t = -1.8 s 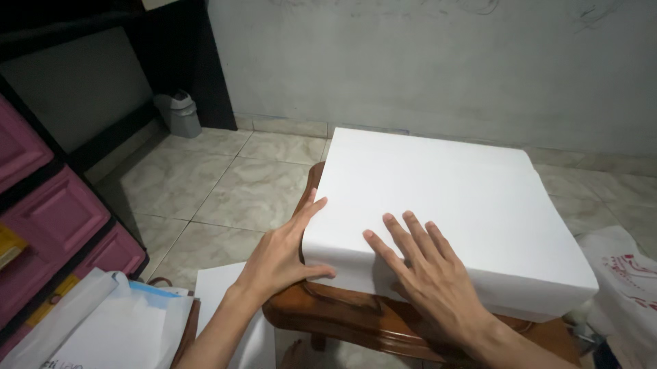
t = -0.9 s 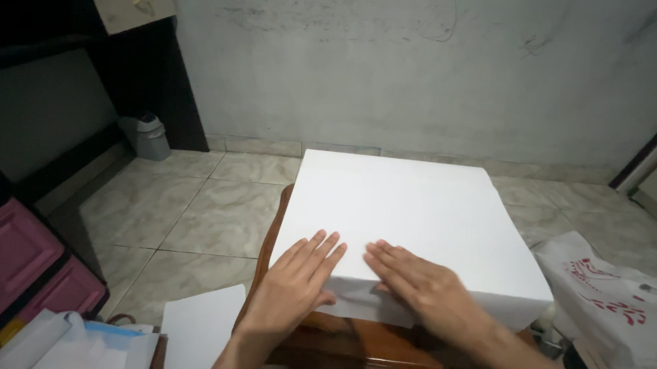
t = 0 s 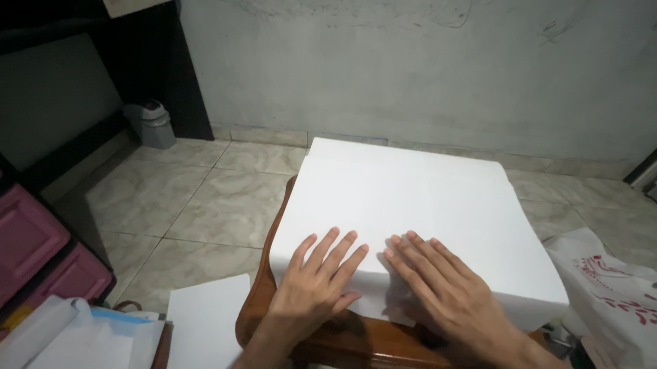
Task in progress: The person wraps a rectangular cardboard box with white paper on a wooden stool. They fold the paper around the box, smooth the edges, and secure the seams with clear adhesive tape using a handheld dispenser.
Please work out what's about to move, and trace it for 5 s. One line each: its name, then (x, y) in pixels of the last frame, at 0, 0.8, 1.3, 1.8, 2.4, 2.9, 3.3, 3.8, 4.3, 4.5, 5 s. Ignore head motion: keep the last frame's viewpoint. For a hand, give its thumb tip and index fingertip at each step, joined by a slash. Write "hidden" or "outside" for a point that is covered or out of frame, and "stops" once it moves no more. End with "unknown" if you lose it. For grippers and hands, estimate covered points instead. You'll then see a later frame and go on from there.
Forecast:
white wrapping paper sheet: (354, 230) (375, 231) (373, 232) (371, 237) (369, 236) (368, 232) (370, 235) stops
left hand: (357, 298)/(363, 247) (329, 290)/(331, 243) (367, 295)/(376, 259) (362, 295)/(365, 257) (348, 294)/(345, 252) (373, 305)/(368, 254) (330, 292)/(327, 253) (322, 273)/(328, 252) (306, 269)/(314, 252) (304, 270)/(313, 253) (349, 263)/(336, 241)
right hand: (409, 295)/(388, 251) (398, 304)/(384, 251) (413, 288)/(386, 249) (400, 279)/(381, 263) (427, 299)/(419, 257) (413, 301)/(409, 247) (418, 289)/(407, 248) (383, 273)/(363, 258) (399, 267)/(385, 261) (427, 279)/(409, 265) (434, 277)/(426, 262)

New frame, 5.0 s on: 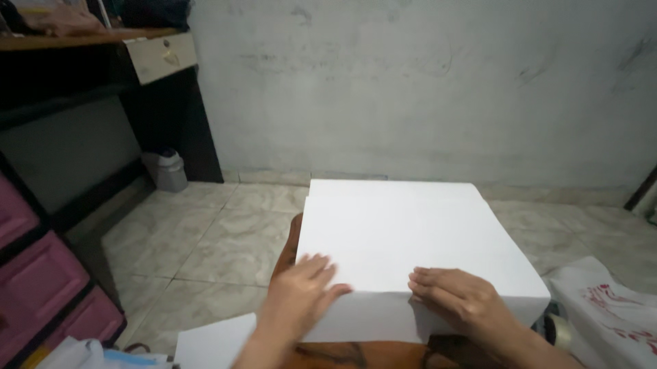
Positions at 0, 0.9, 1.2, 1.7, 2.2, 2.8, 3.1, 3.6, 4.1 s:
left hand: (345, 288)/(334, 268) (359, 222)/(310, 200) (357, 220)/(309, 204) (354, 222)/(308, 200) (365, 319)/(361, 267) (339, 327)/(344, 267) (339, 325)/(345, 269) (375, 316)/(357, 263) (403, 238)/(385, 213)
right hand: (422, 298)/(414, 284) (407, 299)/(409, 274) (400, 310)/(394, 268) (410, 304)/(380, 268) (389, 311)/(364, 283) (369, 284)/(359, 257) (331, 230)/(319, 213) (391, 234)/(396, 209) (419, 234)/(410, 215)

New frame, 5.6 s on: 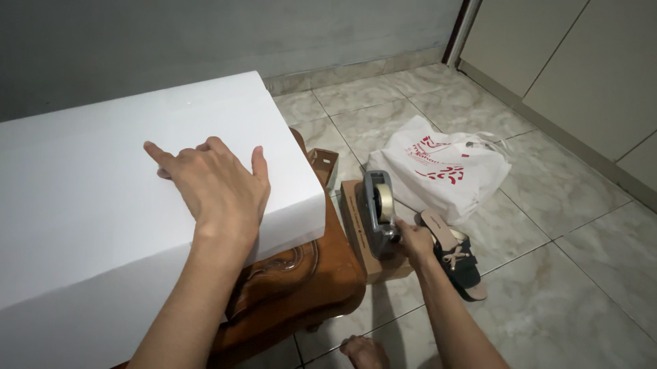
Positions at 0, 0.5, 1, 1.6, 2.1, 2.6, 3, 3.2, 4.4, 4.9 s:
white wrapping paper sheet: (92, 251) (94, 249) (88, 250) (80, 252) (85, 251) (84, 259) (96, 240) (95, 240) (126, 237) (126, 238)
piece of clear tape: hidden hidden (390, 236) (392, 242) (394, 247) (379, 285) (382, 139) (227, 87) (62, 120) (77, 126)
left hand: (251, 152)/(198, 165) (252, 151)/(198, 165) (248, 152)/(191, 160) (246, 154)/(186, 160) (246, 156)/(187, 163) (253, 155)/(189, 162) (173, 151)/(183, 160) (127, 184)/(161, 166) (112, 169)/(57, 144) (113, 173)/(70, 156)
right hand: (398, 219)/(394, 231) (398, 233)/(395, 240) (400, 238)/(396, 240) (401, 239)/(394, 243) (402, 245)/(397, 250) (388, 275)/(383, 281) (389, 154)/(387, 148) (242, 96)/(235, 87) (63, 113)/(67, 114) (81, 126)/(90, 134)

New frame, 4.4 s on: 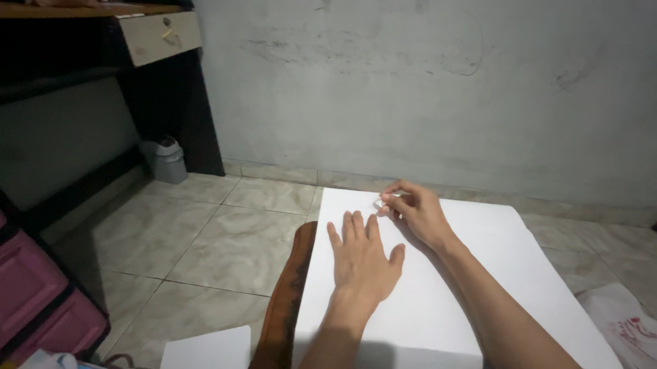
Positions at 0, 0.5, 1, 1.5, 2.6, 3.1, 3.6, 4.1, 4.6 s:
white wrapping paper sheet: (386, 301) (385, 302) (385, 301) (386, 303) (389, 304) (388, 303) (382, 301) (382, 301) (379, 274)
piece of clear tape: (380, 202) (376, 205) (377, 202) (372, 208) (371, 213) hidden hidden hidden hidden
left hand: (401, 247)/(368, 215) (400, 250)/(372, 225) (401, 250)/(373, 223) (401, 250)/(372, 224) (402, 252)/(371, 218) (398, 250)/(371, 210) (377, 229)/(352, 204) (347, 311)/(318, 264) (333, 357)/(315, 333)
right hand: (385, 198)/(382, 198) (381, 206)/(379, 212) (379, 196)/(382, 209) (378, 207)/(374, 210) (380, 218)/(372, 212) (394, 236)/(383, 208) (420, 270)/(427, 241) (489, 327)/(489, 304) (555, 345)/(556, 338)

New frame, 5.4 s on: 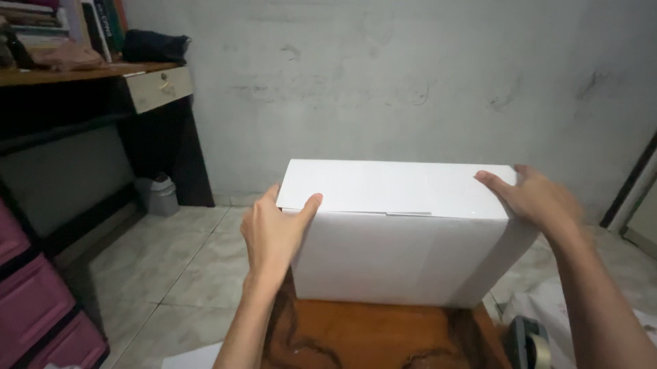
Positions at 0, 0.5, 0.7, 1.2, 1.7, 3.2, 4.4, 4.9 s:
box wrapped in white paper: (395, 234) (406, 242) stops
white wrapping paper sheet: (354, 189) (361, 178) (354, 181) (343, 179) (344, 174) hidden hidden (400, 201)
left hand: (320, 199)/(292, 194) (320, 183)/(313, 141) (358, 198)/(360, 177) (362, 201)/(365, 189) (409, 213)/(426, 194) outside outside outside/(624, 333)
right hand: (481, 178)/(521, 172) (397, 190)/(396, 163) (381, 211)/(383, 177) (374, 206)/(372, 190) (490, 253)/(510, 223) outside outside (614, 362)/(601, 352)

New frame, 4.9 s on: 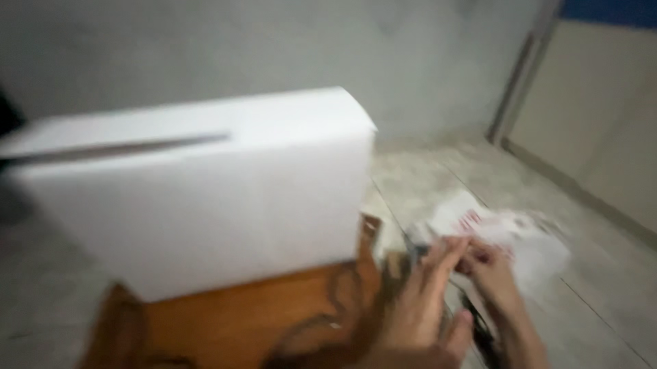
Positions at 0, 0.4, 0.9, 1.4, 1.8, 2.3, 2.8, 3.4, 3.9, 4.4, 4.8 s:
white wrapping paper sheet: (118, 130) (118, 130) (46, 87) (100, 111) (77, 103) (22, 119) (12, 113) outside (9, 116) (11, 116) (19, 113)
piece of clear tape: (468, 244) (317, 72) (91, 3) (78, 51) (106, 64) (99, 120) (73, 130) (63, 108) (56, 114) (75, 123) (94, 124)
left hand: (457, 310)/(453, 242) (66, 78)/(46, 22) (10, 144)/outside (68, 139)/(50, 138) (33, 142)/(42, 142) (15, 159)/(14, 141) (23, 163)/(7, 141) outside (15, 163)/(19, 131) (17, 169)/(24, 131) (32, 173)/(42, 138)
right hand: (460, 251)/(451, 244) (328, 72)/(321, 87) (100, 4)/(105, 22) (78, 40)/(90, 63) (108, 57)/(119, 82) (107, 106)/(110, 119) (75, 121)/(93, 133) (88, 121)/(66, 98) (83, 123)/(59, 107) (82, 129)/(77, 107) (98, 125)/(98, 116)

